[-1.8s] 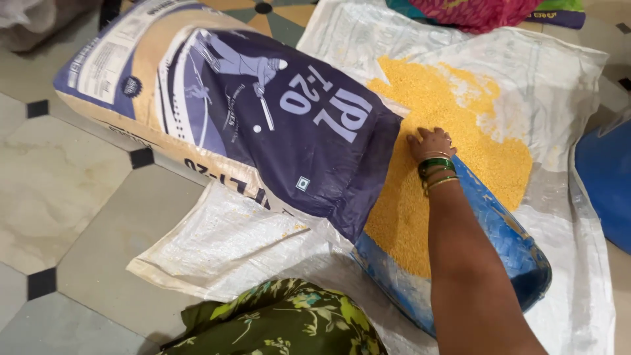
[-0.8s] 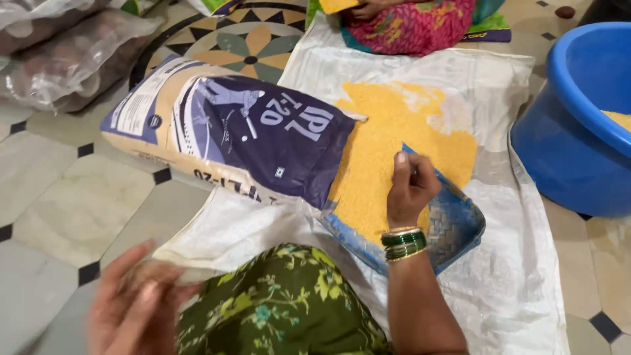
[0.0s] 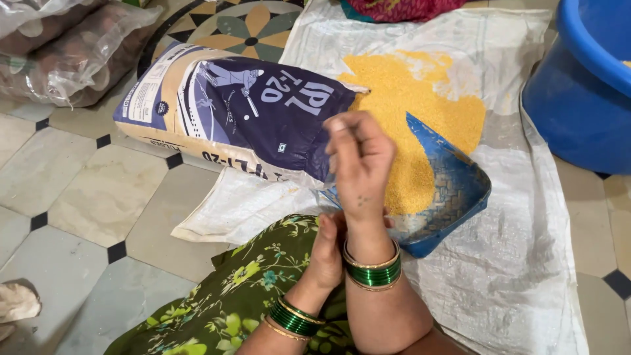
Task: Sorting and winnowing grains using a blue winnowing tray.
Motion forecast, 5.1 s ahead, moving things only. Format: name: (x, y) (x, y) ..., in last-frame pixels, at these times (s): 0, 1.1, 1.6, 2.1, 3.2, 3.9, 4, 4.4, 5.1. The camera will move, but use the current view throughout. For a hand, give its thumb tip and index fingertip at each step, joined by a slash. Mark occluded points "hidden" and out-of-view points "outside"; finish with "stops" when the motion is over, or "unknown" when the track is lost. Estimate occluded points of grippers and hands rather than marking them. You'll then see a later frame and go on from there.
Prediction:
blue winnowing tray: (414, 186) (415, 175) (431, 195) (438, 160) (286, 256) (262, 264) (264, 260) (261, 259) (263, 265)
left hand: (328, 222)/(381, 217) (306, 194)/(304, 189) (170, 237)/(169, 220) (178, 235)/(204, 222) (170, 332)/(173, 304) (157, 324)/(143, 294) (162, 320)/(149, 291) (161, 320)/(146, 290) (168, 322)/(153, 294)
right hand: (345, 120)/(335, 125) (443, 200)/(475, 195) (473, 250)/(484, 237) (476, 232)/(496, 211) (375, 245)/(373, 235) (284, 341)/(279, 343) (264, 337)/(249, 346) (217, 234)/(189, 235) (250, 229)/(215, 234)

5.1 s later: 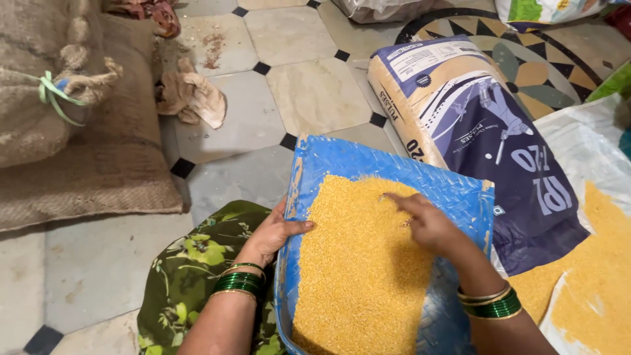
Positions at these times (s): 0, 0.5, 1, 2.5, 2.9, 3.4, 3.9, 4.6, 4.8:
blue winnowing tray: (382, 248) (383, 246) (389, 246) (383, 244) (384, 246) (389, 243) (390, 234) (391, 239) (390, 240)
left hand: (312, 226)/(309, 193) (315, 222)/(307, 190) (317, 225)/(313, 190) (315, 216)/(312, 183) (313, 218)/(309, 184) (318, 218)/(316, 184) stops
right hand: (416, 220)/(386, 196) (398, 311)/(388, 308) (342, 304)/(314, 291) (404, 306)/(380, 281) (413, 243)/(387, 209) (349, 288)/(315, 274) (374, 329)/(344, 321) (396, 305)/(369, 293) (395, 271)/(368, 251)

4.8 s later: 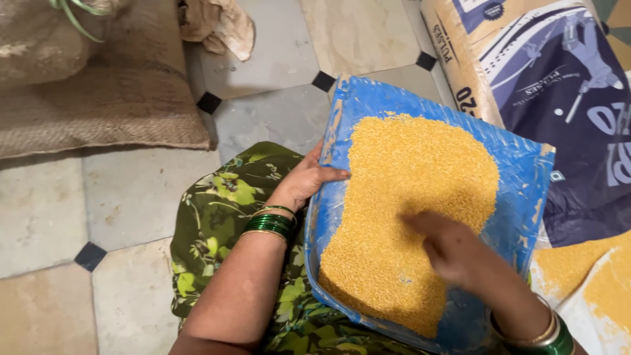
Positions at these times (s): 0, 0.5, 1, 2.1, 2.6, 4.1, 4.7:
blue winnowing tray: (426, 209) (429, 208) (423, 207) (427, 212) (428, 212) (405, 203) (423, 215)
right hand: (428, 243)/(399, 218) (409, 241)/(381, 211) (399, 209)/(374, 180) (365, 220)/(356, 213) (382, 198)/(376, 200) (413, 3)/outside (511, 176)/(506, 159)

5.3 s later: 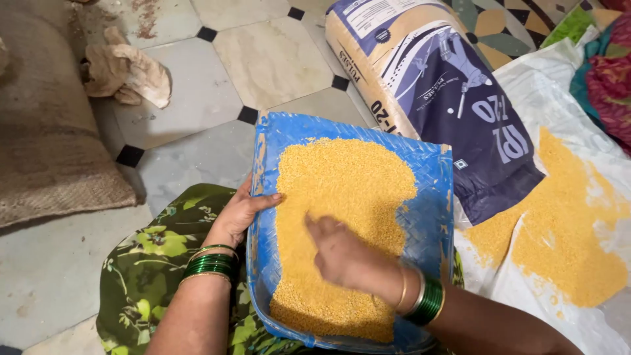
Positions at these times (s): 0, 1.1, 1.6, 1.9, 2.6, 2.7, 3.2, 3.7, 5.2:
blue winnowing tray: (352, 229) (362, 218) (359, 217) (362, 216) (363, 216) (363, 214) (354, 218) (356, 220) (360, 241)
left hand: (279, 198)/(275, 168) (284, 191)/(277, 149) (282, 186)/(279, 149) (284, 189)/(282, 149) (282, 187)/(275, 149) (284, 187)/(278, 148) (281, 188)/(278, 152) (281, 186)/(281, 151) (248, 294)/(245, 265)
right hand: (321, 255)/(309, 215) (402, 298)/(381, 283) (354, 235)/(322, 214) (405, 240)/(380, 229) (378, 282)/(345, 278) (384, 299)/(352, 299) (409, 267)/(390, 265) (387, 229)/(358, 219) (446, 248)/(448, 239)

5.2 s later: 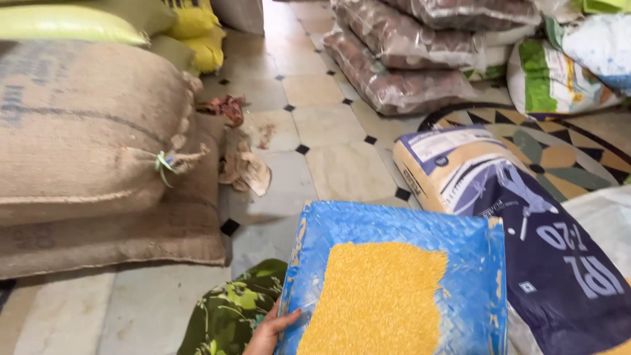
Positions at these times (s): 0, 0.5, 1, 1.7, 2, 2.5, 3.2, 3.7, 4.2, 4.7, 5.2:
blue winnowing tray: (394, 296) (418, 183) (384, 188) (392, 195) (363, 228) (367, 221) (369, 207) (369, 218) (365, 235) (364, 234) (370, 211)
left hand: (297, 314)/(295, 296) (312, 204)/(310, 193) (308, 199)/(311, 204) (304, 221)/(306, 223) (310, 222)/(310, 230) (314, 219)/(314, 223) (307, 217)/(305, 221) (317, 211)/(314, 216) (311, 231)/(312, 234) (311, 229)/(315, 232) (306, 216)/(303, 220)
right hand: (485, 323)/(486, 316) (463, 240)/(464, 246) (433, 217)/(435, 213) (439, 243)/(441, 238) (410, 243)/(411, 245) (413, 241)/(414, 242) (414, 232)/(416, 230) (415, 231)/(417, 233) (411, 247)/(412, 248) (417, 252)/(418, 252) (421, 241)/(419, 237)

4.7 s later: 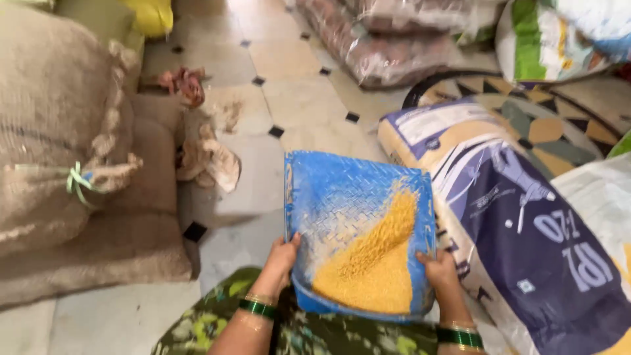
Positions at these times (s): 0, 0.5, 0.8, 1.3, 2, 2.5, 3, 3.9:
blue winnowing tray: (361, 235) (368, 209) (372, 213) (362, 226) (400, 193) (383, 205) (367, 221) (357, 219)
left hand: (299, 233)/(303, 235) (292, 218)/(290, 220) (296, 226)/(295, 226) (299, 234)/(297, 235) (306, 214)/(304, 212) (306, 229)/(305, 229) (302, 228)/(298, 231) (294, 236)/(295, 235)
right hand: (421, 253)/(422, 251) (427, 243)/(424, 237) (431, 244)/(436, 239) (423, 251)/(427, 259) (455, 239)/(456, 231) (438, 243)/(440, 237) (425, 246)/(431, 245) (414, 247)/(418, 244)

